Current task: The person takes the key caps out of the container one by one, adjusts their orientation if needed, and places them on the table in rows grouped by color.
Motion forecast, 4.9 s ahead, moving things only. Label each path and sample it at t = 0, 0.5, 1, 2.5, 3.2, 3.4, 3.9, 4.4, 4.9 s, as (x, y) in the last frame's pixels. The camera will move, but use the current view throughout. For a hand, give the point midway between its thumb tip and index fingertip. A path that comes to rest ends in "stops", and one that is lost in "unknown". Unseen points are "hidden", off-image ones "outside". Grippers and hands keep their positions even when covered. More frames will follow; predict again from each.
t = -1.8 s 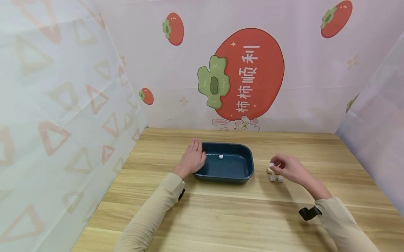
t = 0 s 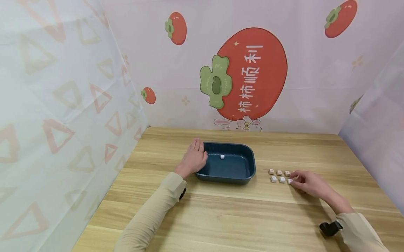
right hand: (291, 183) (290, 179) (279, 171) (237, 160) (227, 158) (226, 158) (222, 158) stops

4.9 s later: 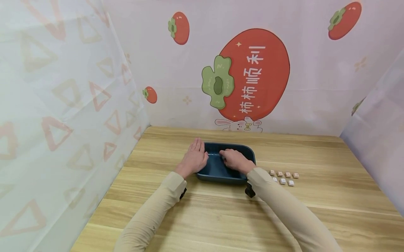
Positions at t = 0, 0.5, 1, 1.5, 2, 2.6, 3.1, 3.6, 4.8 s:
white key cap: (224, 158) (225, 159) (228, 157) (234, 155) (245, 155) (260, 159) (271, 162) (284, 168) (298, 182)
right hand: (221, 159) (224, 160) (228, 158) (235, 157) (245, 158) (260, 162) (271, 166) (285, 170) (300, 183)

